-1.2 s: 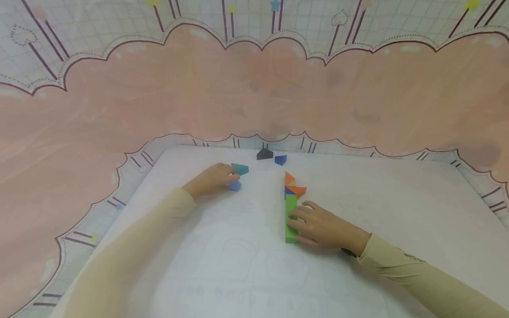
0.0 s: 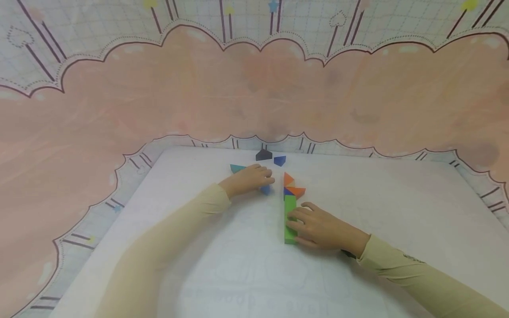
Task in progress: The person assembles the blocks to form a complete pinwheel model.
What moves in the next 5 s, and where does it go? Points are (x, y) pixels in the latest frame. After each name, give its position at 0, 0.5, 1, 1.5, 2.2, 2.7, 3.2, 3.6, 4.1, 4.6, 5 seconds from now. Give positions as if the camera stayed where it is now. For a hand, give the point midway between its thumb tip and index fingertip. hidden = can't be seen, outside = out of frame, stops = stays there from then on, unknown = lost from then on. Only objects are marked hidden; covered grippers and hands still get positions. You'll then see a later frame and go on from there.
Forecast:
light blue triangular block: (266, 190) (264, 188) (274, 188) (279, 188) stops
left hand: (262, 185) (258, 183) (268, 185) (272, 184) (271, 183) (269, 185) (271, 188) (274, 190) (273, 187) (273, 185) (246, 167)

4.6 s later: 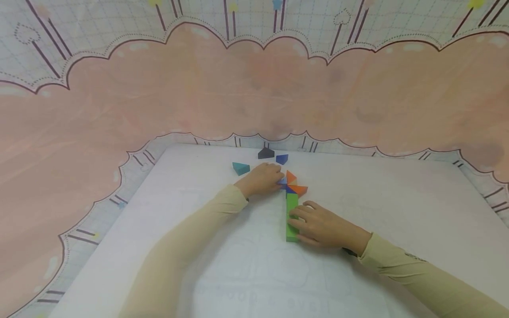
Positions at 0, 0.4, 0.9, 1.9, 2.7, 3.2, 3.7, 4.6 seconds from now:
teal triangular block: (241, 168) (241, 168) (242, 167) (250, 175) (269, 192) stops
left hand: (275, 183) (248, 165) (234, 165) (243, 172) (261, 189) (271, 180) (274, 181) (274, 175)

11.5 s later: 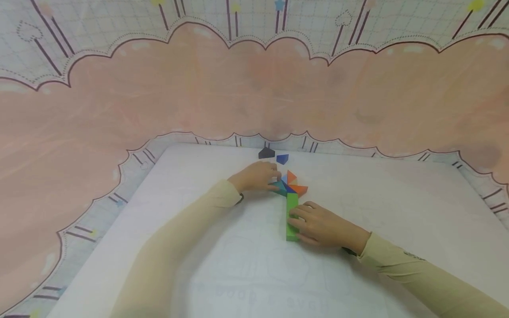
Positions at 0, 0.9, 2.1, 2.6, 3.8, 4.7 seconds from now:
teal triangular block: (280, 188) (279, 188) hidden (238, 175) stops
left hand: (273, 186) (273, 186) (252, 176) (277, 181) stops

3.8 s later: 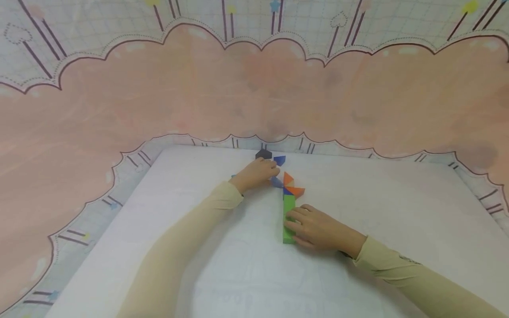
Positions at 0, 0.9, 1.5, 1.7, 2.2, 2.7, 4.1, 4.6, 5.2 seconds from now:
teal triangular block: (233, 177) (233, 177) (233, 177) (233, 177) (233, 177) (233, 177) hidden (241, 180) (254, 191)
left hand: (269, 178) (271, 181) (276, 180) (282, 179) (281, 184) (269, 183) (265, 182) (237, 179) (248, 187)

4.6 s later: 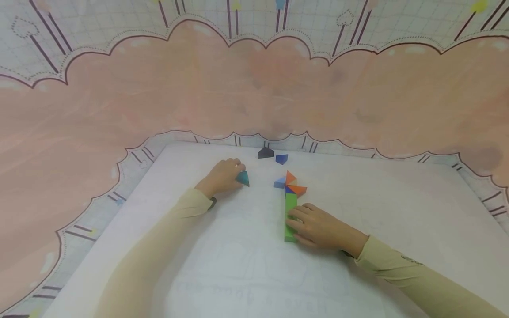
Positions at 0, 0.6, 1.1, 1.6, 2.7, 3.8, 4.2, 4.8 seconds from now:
teal triangular block: (243, 178) (256, 189) (259, 190) (264, 192) (277, 194) (275, 194) (269, 194) (275, 193)
left hand: (239, 177) (250, 185) (252, 188) (256, 193) (266, 196) (267, 191) (262, 189) (265, 186)

